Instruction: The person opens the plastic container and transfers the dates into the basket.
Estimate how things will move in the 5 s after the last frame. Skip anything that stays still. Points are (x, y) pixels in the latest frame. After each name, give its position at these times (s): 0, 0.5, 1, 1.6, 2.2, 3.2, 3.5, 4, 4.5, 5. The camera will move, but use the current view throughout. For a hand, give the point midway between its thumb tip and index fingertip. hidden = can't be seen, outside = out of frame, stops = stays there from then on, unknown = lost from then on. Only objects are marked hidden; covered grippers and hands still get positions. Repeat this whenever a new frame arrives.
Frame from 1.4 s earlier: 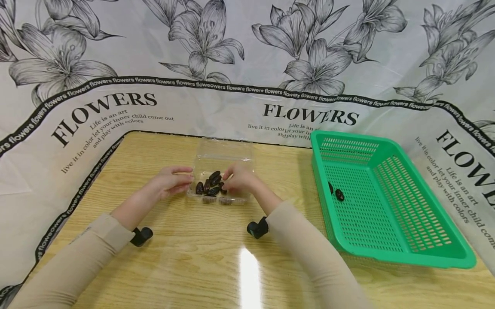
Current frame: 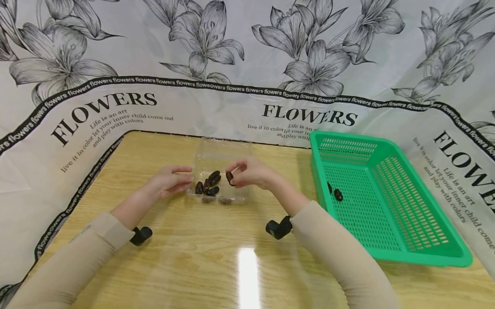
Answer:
dark brown date: (230, 178) (260, 171) (305, 173) (338, 174) (351, 177) (349, 199) stops
right hand: (237, 177) (268, 170) (310, 170) (345, 171) (357, 175) (356, 190) (353, 178) (331, 154) (284, 160) (249, 172)

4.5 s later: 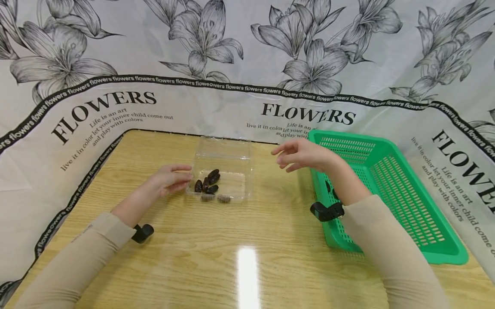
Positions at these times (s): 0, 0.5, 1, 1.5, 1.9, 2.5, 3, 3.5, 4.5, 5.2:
dark brown date: (224, 199) (224, 199) (224, 199) (224, 199) (223, 197) (222, 195) (222, 189) (221, 182) (239, 159) (271, 152)
right hand: (283, 158) (248, 170) (230, 184) (228, 192) (229, 193) (224, 191) (225, 185) (227, 177) (245, 153) (278, 146)

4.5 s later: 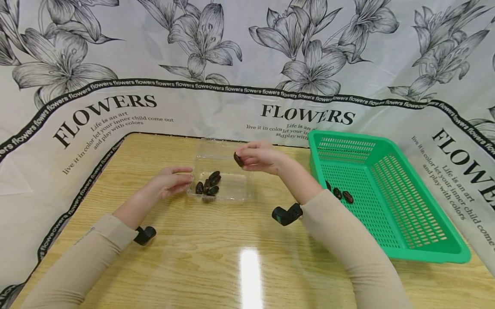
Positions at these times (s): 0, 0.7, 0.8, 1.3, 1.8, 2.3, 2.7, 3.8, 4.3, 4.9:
dark brown date: (238, 160) (270, 153) (276, 153) (301, 155) (320, 162) (341, 173) (345, 179) (352, 192) (358, 196) (358, 196)
right hand: (245, 154) (277, 147) (282, 146) (309, 149) (327, 155) (345, 166) (348, 173) (357, 181) (345, 163) (313, 149)

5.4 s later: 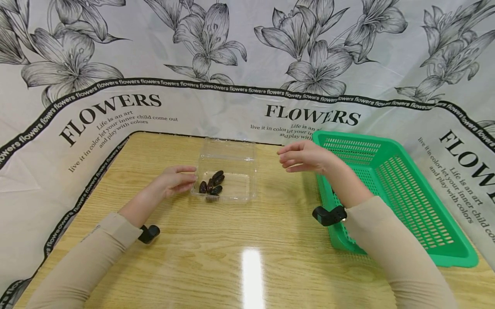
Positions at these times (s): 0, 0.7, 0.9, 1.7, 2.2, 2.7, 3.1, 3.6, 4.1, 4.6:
dark brown date: (219, 180) (219, 180) (219, 180) (219, 181) (219, 182) (222, 180) (223, 175) (224, 169) (229, 166) (241, 162)
right hand: (286, 156) (250, 169) (241, 173) (230, 179) (226, 181) (228, 178) (230, 173) (231, 166) (235, 163) (248, 159)

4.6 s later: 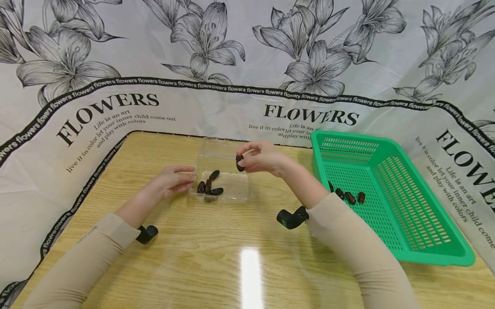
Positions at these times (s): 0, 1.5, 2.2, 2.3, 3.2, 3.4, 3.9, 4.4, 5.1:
dark brown date: (240, 162) (310, 159) (332, 172) (333, 176) (336, 198) stops
right hand: (247, 159) (316, 155) (336, 169) (336, 173) (338, 196) (337, 195) (339, 175) (328, 151) (275, 156)

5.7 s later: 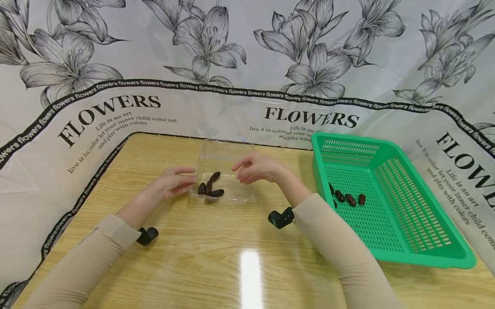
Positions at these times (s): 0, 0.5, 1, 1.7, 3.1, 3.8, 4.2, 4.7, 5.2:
dark brown date: (217, 193) (217, 193) (215, 192) (215, 192) (230, 170) (244, 163) (259, 160) (287, 159) (312, 169)
right hand: (243, 174) (228, 186) (224, 192) (226, 194) (237, 169) (251, 162) (266, 159) (293, 158) (319, 167)

